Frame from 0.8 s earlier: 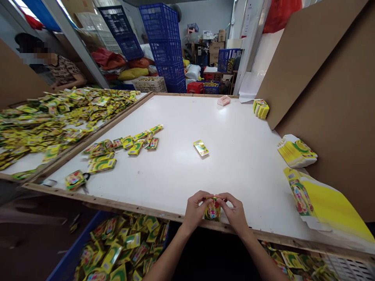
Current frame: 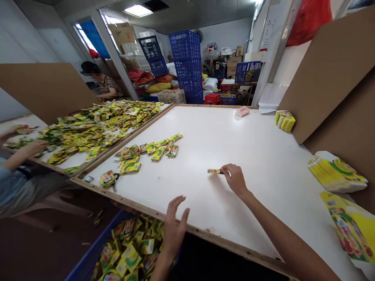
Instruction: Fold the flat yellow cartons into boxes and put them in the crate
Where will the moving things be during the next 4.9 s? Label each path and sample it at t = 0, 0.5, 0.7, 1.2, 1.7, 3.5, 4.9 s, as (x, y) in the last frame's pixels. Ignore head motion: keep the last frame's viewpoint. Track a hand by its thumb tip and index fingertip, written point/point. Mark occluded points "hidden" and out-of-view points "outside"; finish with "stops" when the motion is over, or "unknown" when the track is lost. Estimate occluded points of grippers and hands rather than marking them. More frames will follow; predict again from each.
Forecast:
yellow crayon carton: (215, 171) (236, 222) (237, 223) (239, 225) (239, 225) hidden hidden
bunch of yellow cartons: (146, 152) (146, 152) (146, 152) (146, 152) (146, 152) (160, 149) (238, 181)
left hand: (188, 210)/(186, 199) (234, 222)/(231, 206) (234, 221)/(233, 209) (235, 216)/(237, 210) (236, 211)/(237, 211) (145, 148)/(145, 146) (230, 192)/(225, 184)
right hand: (223, 170)/(220, 172) (238, 205)/(239, 202) (239, 214)/(237, 210) (241, 215)/(236, 211) (243, 212)/(239, 213) (168, 138)/(173, 136) (230, 200)/(228, 193)

